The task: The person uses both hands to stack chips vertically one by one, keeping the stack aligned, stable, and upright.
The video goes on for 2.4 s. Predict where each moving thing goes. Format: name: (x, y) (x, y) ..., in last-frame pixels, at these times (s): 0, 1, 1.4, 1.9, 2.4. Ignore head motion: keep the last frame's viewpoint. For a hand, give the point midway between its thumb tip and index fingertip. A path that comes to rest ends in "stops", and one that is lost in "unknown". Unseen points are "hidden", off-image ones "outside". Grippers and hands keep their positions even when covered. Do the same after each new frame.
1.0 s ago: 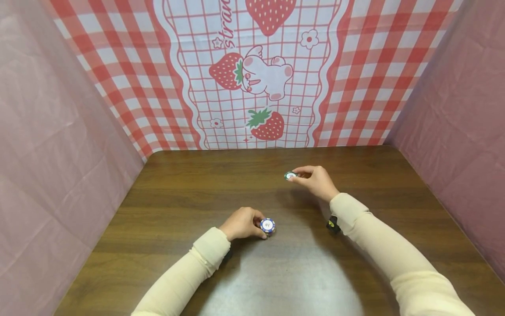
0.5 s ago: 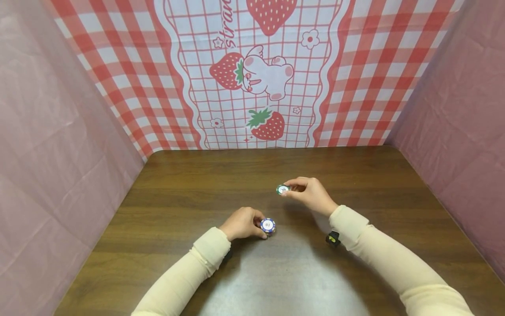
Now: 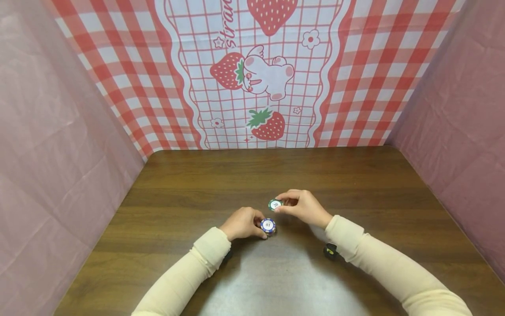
green and white poker chip: (275, 205) (269, 220) (268, 223) stops
right hand: (280, 205) (273, 221) (272, 223) stops

